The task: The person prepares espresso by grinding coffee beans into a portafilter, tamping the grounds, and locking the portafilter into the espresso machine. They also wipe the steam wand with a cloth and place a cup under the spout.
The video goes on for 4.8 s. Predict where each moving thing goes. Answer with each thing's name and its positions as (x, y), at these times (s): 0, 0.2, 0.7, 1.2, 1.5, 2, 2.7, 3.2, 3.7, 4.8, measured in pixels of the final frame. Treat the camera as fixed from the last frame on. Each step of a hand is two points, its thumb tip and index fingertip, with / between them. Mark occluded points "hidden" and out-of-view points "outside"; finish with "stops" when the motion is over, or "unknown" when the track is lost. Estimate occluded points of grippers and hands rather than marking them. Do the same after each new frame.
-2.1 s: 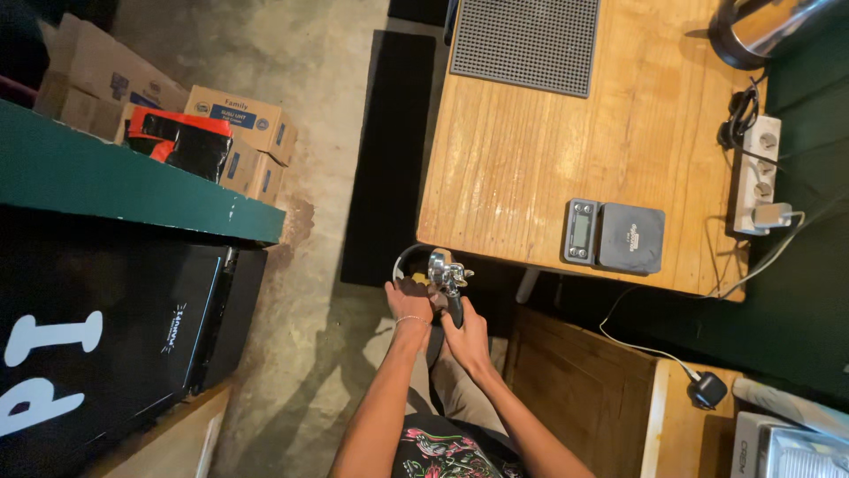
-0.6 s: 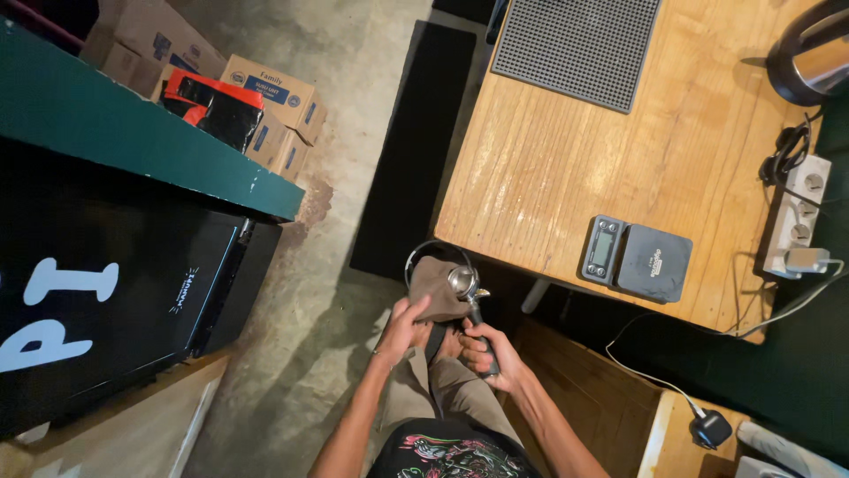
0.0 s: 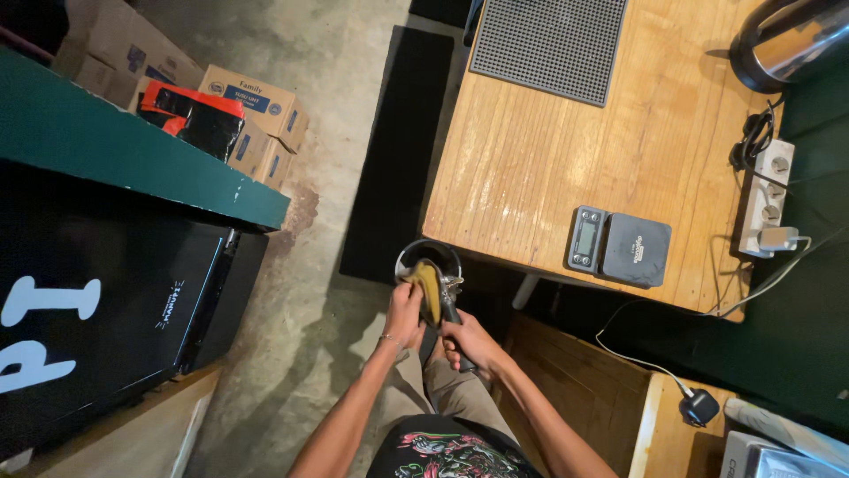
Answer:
steel portafilter with black handle: (446, 292) (441, 291) (451, 296) (459, 290) (455, 282) (466, 299) (470, 286) (454, 295) (511, 321) outside
yellow and brown cloth: (427, 288) (412, 278) (434, 276) (432, 302) (436, 289) (439, 283) (442, 295) (432, 297) (454, 287) hidden
left hand: (419, 285)/(422, 292) (413, 260)/(427, 270) (438, 284)/(424, 273) (427, 299)/(441, 285) (430, 280)/(438, 265) (425, 274)/(424, 258) (425, 279)/(434, 278) (419, 272)/(429, 267) (476, 284)/(486, 273) outside
right hand: (437, 332)/(437, 327) (445, 334)/(445, 326) (451, 339)/(451, 332) (458, 326)/(458, 319) (443, 320)/(446, 316) (456, 330)/(457, 322) (458, 323)/(460, 321) (457, 328)/(467, 320) (507, 349)/(494, 349) outside

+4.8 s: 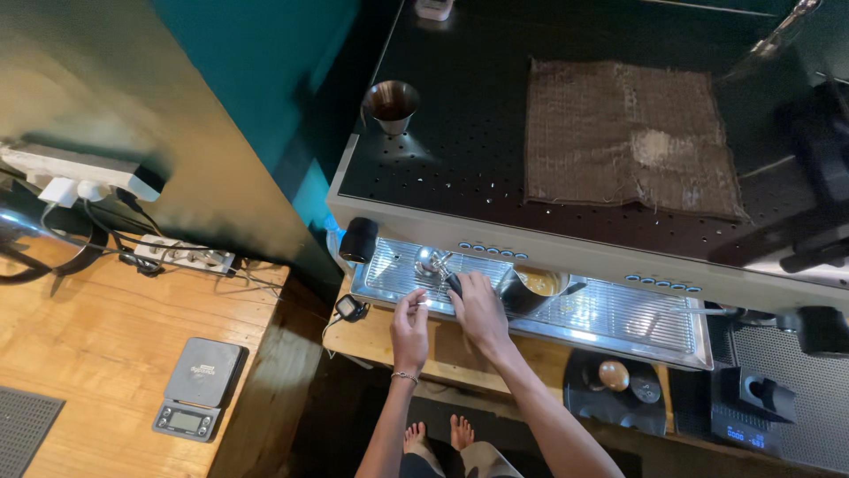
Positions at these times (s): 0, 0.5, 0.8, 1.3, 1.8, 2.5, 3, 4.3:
steel portafilter with black handle: (436, 268) (459, 293) stops
steel portafilter with black handle: hidden hidden hidden (839, 257) (838, 249) outside (804, 386) (777, 398)
metal dosing ring: hidden hidden hidden (845, 245) (844, 239) outside (805, 381) (777, 395)
left hand: (424, 304)/(426, 290) (488, 353)/(496, 341) (607, 414)/(620, 411) (756, 391)/(768, 381) (742, 345)/(754, 322) (739, 339)/(729, 325) (724, 359)/(721, 348) (718, 317)/(691, 304)
right hand: (447, 295)/(456, 277) (506, 350)/(506, 332) (629, 425)/(632, 408) (824, 431)/(815, 415) (799, 297)/(797, 292) (813, 328)/(806, 341) (816, 422)/(822, 428) (786, 310)/(777, 304)

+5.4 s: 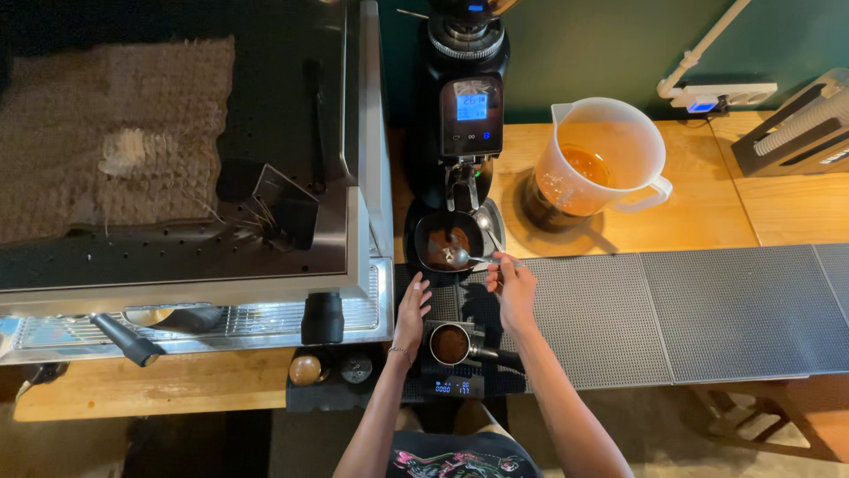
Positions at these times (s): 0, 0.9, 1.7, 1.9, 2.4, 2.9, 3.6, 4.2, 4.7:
steel portafilter with black handle: (455, 345) (455, 345) (455, 345) (455, 345) (455, 345) (455, 345) (453, 341) (352, 415) (357, 416)
metal dosing ring: (450, 344) (450, 344) (450, 344) (450, 344) (450, 344) (450, 344) (449, 339) (348, 411) (356, 409)
small metal spoon: (470, 258) (459, 258) (472, 258) (474, 278) (477, 330) (465, 252) (458, 252) (458, 252) hidden
left hand: (417, 282)/(420, 272) (416, 301)/(423, 289) (417, 288)/(423, 278) (417, 290)/(424, 280) (417, 297)/(423, 286) (413, 309)/(418, 298) (387, 372)/(399, 359) (332, 421)/(342, 429) (354, 434)/(380, 447)
right hand: (506, 260)/(493, 256) (485, 263)/(475, 256) (503, 262)/(492, 258) (521, 283)/(507, 279) (523, 328)/(504, 329) (494, 263)/(485, 255) (488, 360)/(490, 344) (353, 450)/(371, 439) (363, 438)/(378, 428)

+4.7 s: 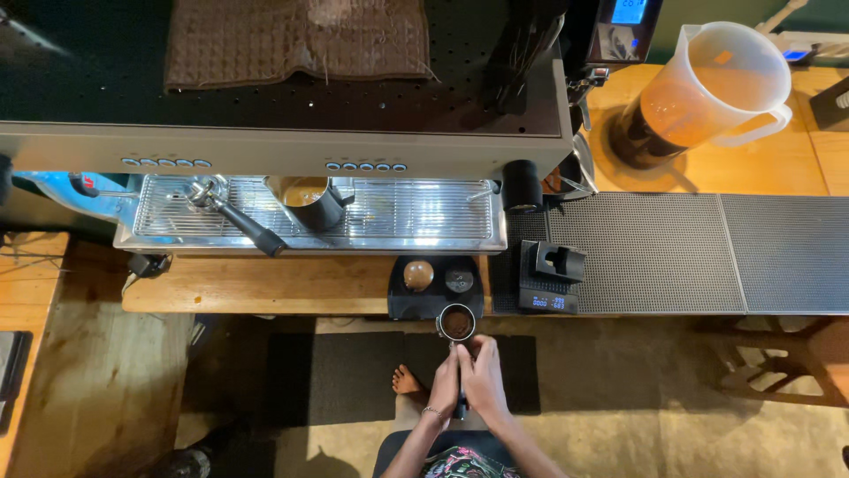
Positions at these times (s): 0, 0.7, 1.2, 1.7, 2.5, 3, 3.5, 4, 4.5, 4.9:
steel portafilter with black handle: (458, 328) (455, 327) (455, 326) (451, 330) (451, 329) (453, 326) (451, 334) (449, 330) (446, 351) (444, 348)
metal dosing ring: (458, 321) (487, 288) stops
round black coffee distributor: (459, 280) (459, 280) (460, 290) (454, 321) (453, 318) (454, 274) stops
wooden-handled tamper: (418, 275) (418, 275) (418, 275) (418, 275) (418, 275) (418, 275) (434, 297) (454, 321) (444, 317) (443, 317)
left hand: (454, 345)/(474, 360) (453, 346)/(457, 370) (453, 347)/(454, 371) (453, 346)/(455, 372) (452, 346)/(454, 373) (451, 345)/(452, 374) (451, 347)/(453, 374) (451, 346)/(452, 374) (450, 347)/(454, 369) (448, 349)/(457, 362)
right hand: (461, 350)/(472, 343) (477, 304)/(481, 271) (451, 307)/(459, 274) (464, 338)/(446, 305) (460, 342)/(442, 318) (449, 292)/(445, 268) (437, 310)/(424, 287) (461, 336)/(446, 311) (428, 312)/(441, 316) (429, 312)/(439, 316)

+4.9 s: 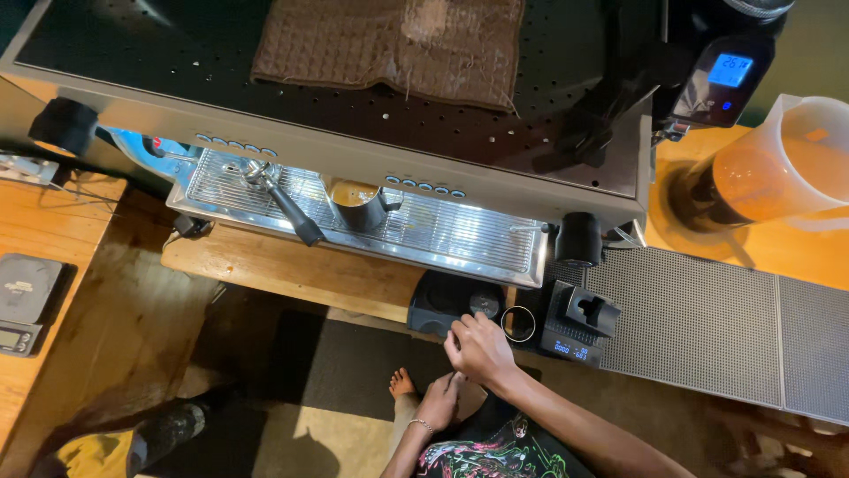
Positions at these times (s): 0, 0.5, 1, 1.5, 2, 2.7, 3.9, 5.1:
steel portafilter with black handle: (456, 369) (461, 352) (455, 360) (381, 348) (394, 273) (372, 214) (386, 226) (386, 226)
wooden-handled tamper: (463, 341) (474, 345) (438, 295) (446, 293) stops
small dark metal pitcher: (359, 204) (359, 204) (359, 204) (359, 204) (359, 204) (359, 204) (362, 199) (410, 212)
left hand: (461, 372)/(466, 387) (461, 370)/(457, 395) (449, 385)/(443, 405) (362, 377)/(348, 394) (361, 299)/(385, 297) (352, 270)/(370, 279) (359, 219)/(328, 174) (385, 228)/(371, 187)
right hand: (449, 333)/(459, 339) (477, 362)/(473, 344) (436, 300)/(428, 277) (398, 312)/(383, 323) (366, 302)/(350, 292) (383, 186)/(390, 181) (402, 198)/(401, 195) (414, 195)/(432, 216)

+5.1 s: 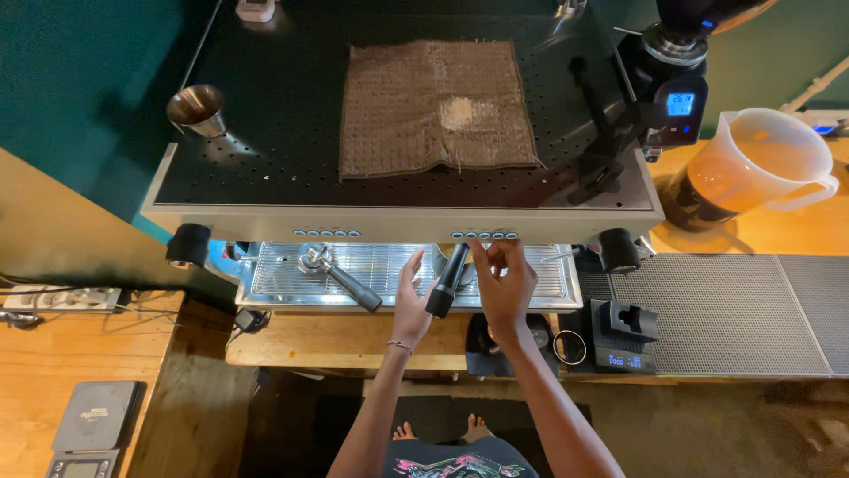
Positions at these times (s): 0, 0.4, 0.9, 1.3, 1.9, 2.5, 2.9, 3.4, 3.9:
steel portafilter with black handle: (330, 270) (330, 270) (330, 270) (322, 265) (404, 335) (604, 351) (631, 310) (631, 315) (648, 317)
metal dosing ring: (569, 347) (569, 347) (569, 347) (569, 347) (569, 347) (572, 349) (574, 350) (612, 324) (643, 312)
left hand: (442, 280)/(422, 249) (429, 289)/(422, 267) (327, 335)/(323, 316) (291, 361)/(286, 345) (398, 330)/(390, 307) (578, 345)/(586, 327) (582, 370)/(577, 327) (632, 339)/(607, 301) (652, 334)/(655, 289)
right hand: (472, 244)/(490, 258) (476, 244)/(488, 257) (342, 330)/(336, 318) (337, 292)/(338, 269) (410, 372)/(421, 361) (611, 384)/(610, 381) (641, 344)/(648, 334) (666, 334)/(660, 321) (661, 330)/(668, 317)

